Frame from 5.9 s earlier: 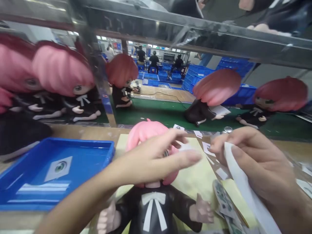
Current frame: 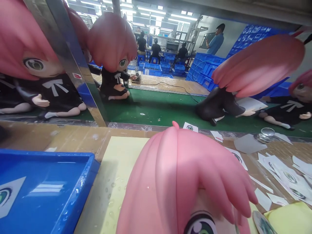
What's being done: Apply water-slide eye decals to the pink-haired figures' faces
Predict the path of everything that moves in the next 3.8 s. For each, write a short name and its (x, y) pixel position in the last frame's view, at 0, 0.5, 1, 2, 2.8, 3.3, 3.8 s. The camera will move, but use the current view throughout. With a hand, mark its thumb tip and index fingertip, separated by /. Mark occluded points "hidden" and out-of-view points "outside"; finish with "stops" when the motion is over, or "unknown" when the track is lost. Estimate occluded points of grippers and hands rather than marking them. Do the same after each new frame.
white wiping cloth: hidden hidden hidden (216, 218) outside outside (214, 232)
pink-haired figure in black dress: (185, 195) (185, 195) outside outside outside hidden hidden
left hand: (198, 171)/(205, 191) (196, 169)/(204, 197) (286, 211)/(288, 225) unknown

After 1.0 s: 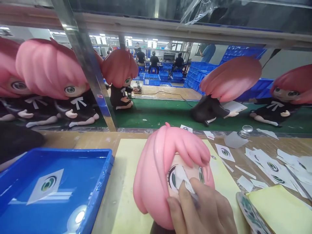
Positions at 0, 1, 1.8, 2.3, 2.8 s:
white wiping cloth: hidden (186, 170) (180, 178) (176, 202) (186, 178)
pink-haired figure in black dress: (173, 189) (172, 207) (174, 211) (178, 218) (178, 216)
left hand: (211, 158)/(213, 164) outside outside outside outside

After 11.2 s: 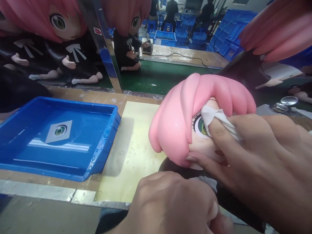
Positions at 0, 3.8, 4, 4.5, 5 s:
pink-haired figure in black dress: (197, 153) hidden (201, 145) (206, 145) (206, 145)
right hand: (199, 156)/(205, 139) (222, 146)/(208, 149) (230, 172)/(225, 174) (304, 149)/(290, 151) unknown

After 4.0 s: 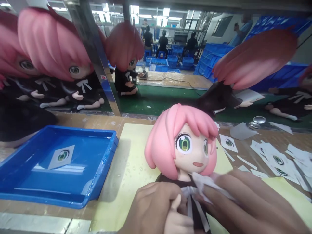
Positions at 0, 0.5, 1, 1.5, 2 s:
white wiping cloth: (207, 185) (304, 187) (272, 172) stops
left hand: (193, 219)/(183, 210) (174, 141)/(183, 140) (175, 139)/(182, 136) (178, 139)/(185, 134) (181, 137)/(187, 132)
right hand: (206, 193)/(203, 194) (272, 168)/(267, 169) unknown

